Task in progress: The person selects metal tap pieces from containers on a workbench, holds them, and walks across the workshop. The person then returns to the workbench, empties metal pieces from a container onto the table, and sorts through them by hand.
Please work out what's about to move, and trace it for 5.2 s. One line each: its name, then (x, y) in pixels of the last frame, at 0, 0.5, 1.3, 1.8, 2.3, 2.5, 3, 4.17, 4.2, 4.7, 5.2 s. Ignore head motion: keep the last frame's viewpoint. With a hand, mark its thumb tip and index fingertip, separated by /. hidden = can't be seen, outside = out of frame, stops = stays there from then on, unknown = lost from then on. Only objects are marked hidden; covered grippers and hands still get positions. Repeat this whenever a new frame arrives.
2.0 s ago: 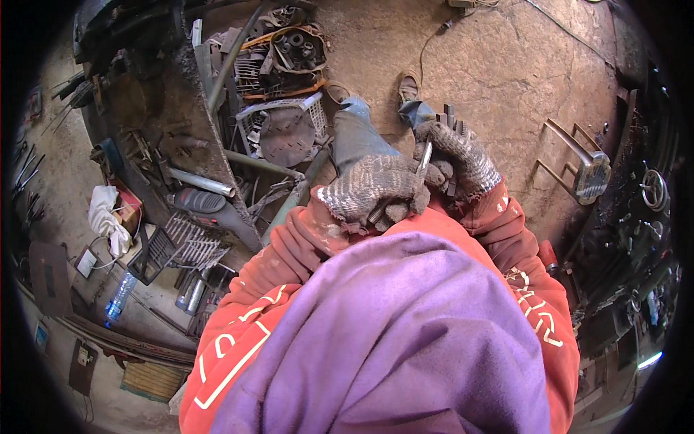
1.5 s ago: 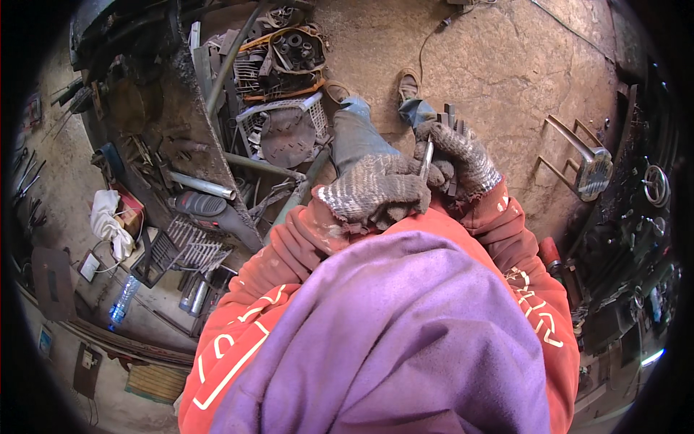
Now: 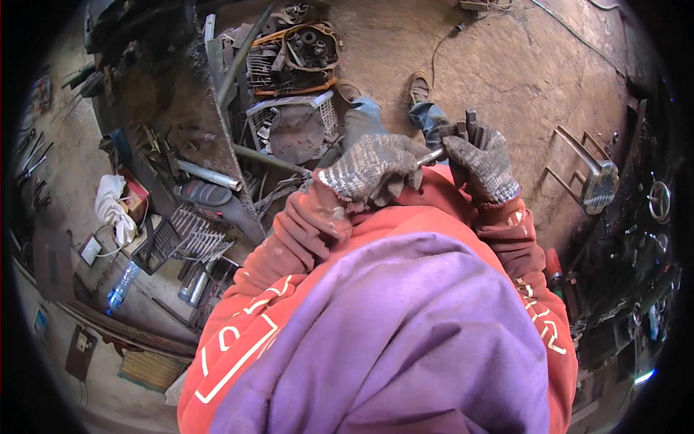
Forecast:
bunch of metal taps: (470, 129) (469, 139) (509, 135) (517, 131) (521, 135) (519, 137) (509, 137) (489, 121) (488, 122) (485, 127) (482, 125)
slim silver tap: (430, 157) (423, 139) (485, 109) (488, 103) (492, 106) (490, 108) (480, 109) (459, 130) (458, 131) (457, 137) (454, 135)
short steel bolt: (381, 190) (370, 149) (461, 95) (479, 87) (482, 91) (481, 95) (469, 97) hidden hidden hidden hidden
left hand: (417, 162)/(424, 167) (384, 104)/(403, 114) (467, 67)/(474, 50) (490, 59)/(496, 44) (488, 65)/(500, 46) (491, 66)/(497, 49) (476, 70)/(485, 51) (447, 156)/(449, 173) (447, 157)/(449, 173) (455, 172)/(448, 177) (448, 170)/(446, 175)
right hand: (450, 140)/(446, 138) (444, 153)/(438, 146) (477, 141)/(475, 136) (483, 135)/(481, 135) (484, 139)/(481, 138) (483, 140)/(481, 140) (475, 142)/(478, 147) (475, 128)/(461, 124) (474, 128)/(460, 126) (467, 141)/(452, 131) (464, 136)/(456, 131)

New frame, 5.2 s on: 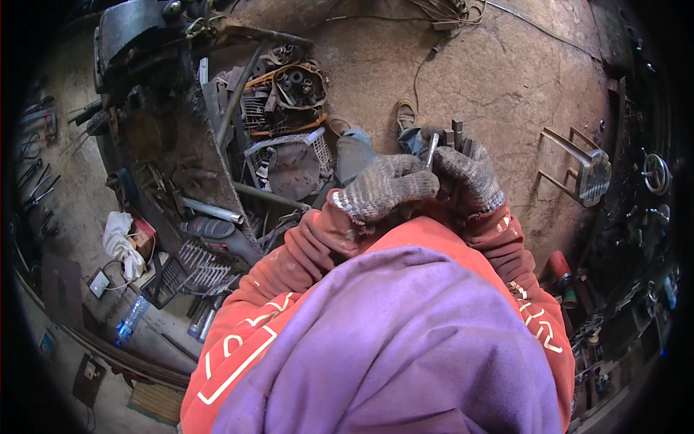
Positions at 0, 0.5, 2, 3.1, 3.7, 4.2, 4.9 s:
bunch of metal taps: (457, 138) (459, 106) (320, 131) (220, 150) (227, 144) (237, 143) (241, 143)
slim silver tap: (432, 152) (411, 104) (291, 142) hidden hidden hidden hidden
short steel bolt: hidden (362, 145) (237, 171) hidden hidden hidden hidden
left hand: (430, 185)/(430, 190) (359, 131)/(364, 103) (243, 166)/(231, 153) (213, 303)/(207, 305) (157, 200)/(155, 198) (171, 215)/(171, 215) (171, 207)/(173, 213)
right hand: (440, 151)/(433, 148) (435, 115)/(426, 120) (323, 168)/(296, 147) (227, 167)/(225, 158) (227, 161)/(234, 153) (242, 165)/(242, 158) (243, 167)/(247, 159)

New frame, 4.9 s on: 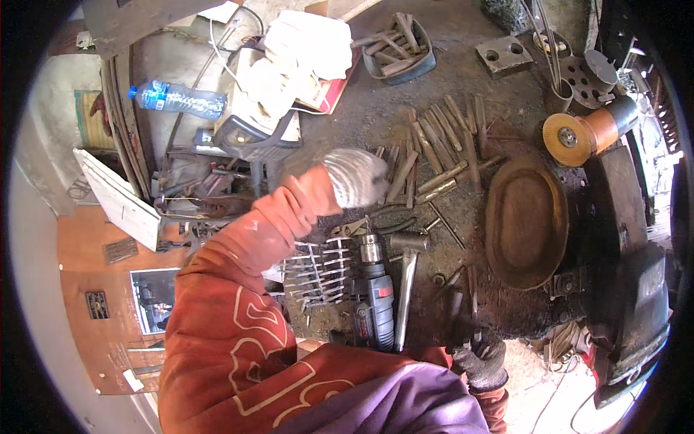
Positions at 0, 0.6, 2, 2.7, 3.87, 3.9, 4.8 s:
bunch of metal taps: (475, 339) (476, 343) (474, 345) (481, 381) (472, 432) (473, 433) outside
slim silver tap: hidden hidden (451, 326) (477, 361) (477, 416) (478, 417) (490, 427)
left hand: (386, 183)/(375, 178) (407, 123)/(397, 130) (466, 305)/(454, 306) (469, 365)/(492, 350) (488, 419)/(493, 413) (491, 420)/(495, 414) outside/(502, 424)
right hand: (453, 352)/(458, 335) (453, 354)/(458, 330) (448, 346)/(460, 333) (461, 382)/(461, 369) (462, 427)/(463, 419) (465, 428)/(466, 421) outside/(476, 429)

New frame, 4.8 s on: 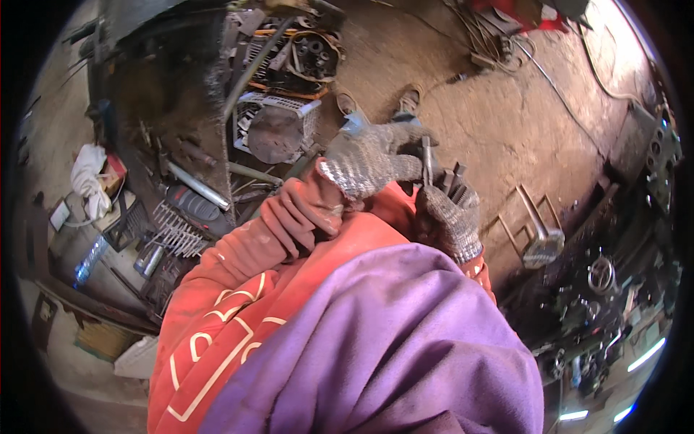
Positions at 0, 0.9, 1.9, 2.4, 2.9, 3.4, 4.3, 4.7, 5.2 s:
bunch of metal taps: (453, 182) (213, 117) (132, 108) (131, 109) (122, 122) (135, 127) (166, 95) (142, 129) (142, 133)
slim silver tap: (427, 162) (207, 125) (122, 98) (117, 96) (112, 118) (123, 124) hidden hidden hidden
long steel tap: hidden (134, 106) (134, 106) (126, 97) (76, 158) (77, 181) (100, 114) (113, 89) (113, 89)
left hand: (424, 170)/(435, 144) (149, 148)/(153, 131) (142, 99)/(140, 78) (141, 103)/(137, 90) (102, 164)/(116, 134) (111, 186)/(119, 144) (137, 93)/(152, 82) (121, 126)/(137, 109) (111, 140)/(122, 121)
right hand: (426, 189)/(424, 181) (217, 144)/(221, 137) (125, 110)/(133, 108) (122, 99)/(122, 102) (117, 134)/(124, 128) (131, 141)/(137, 132) (157, 103)/(158, 86) (126, 80)/(122, 118) (130, 80)/(118, 122)

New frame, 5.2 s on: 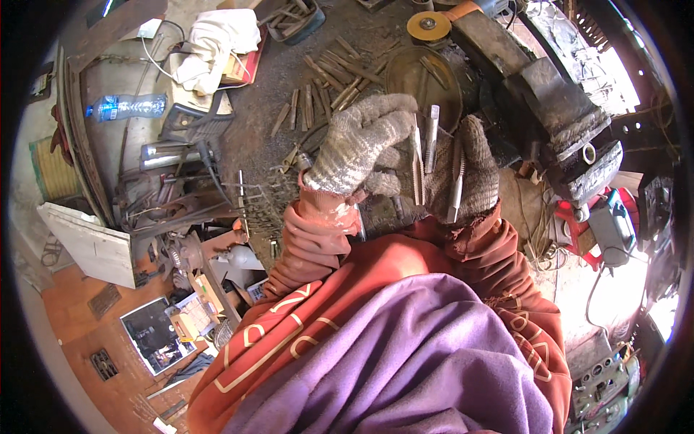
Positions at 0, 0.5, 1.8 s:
bunch of metal taps: (437, 163) (426, 160) (373, 55)
left hand: (409, 120)/(411, 108) (395, 106)/(401, 101) (318, 90)/(326, 68)
right hand: (482, 122)/(420, 111) (463, 118)/(404, 117) (370, 70)/(370, 63)

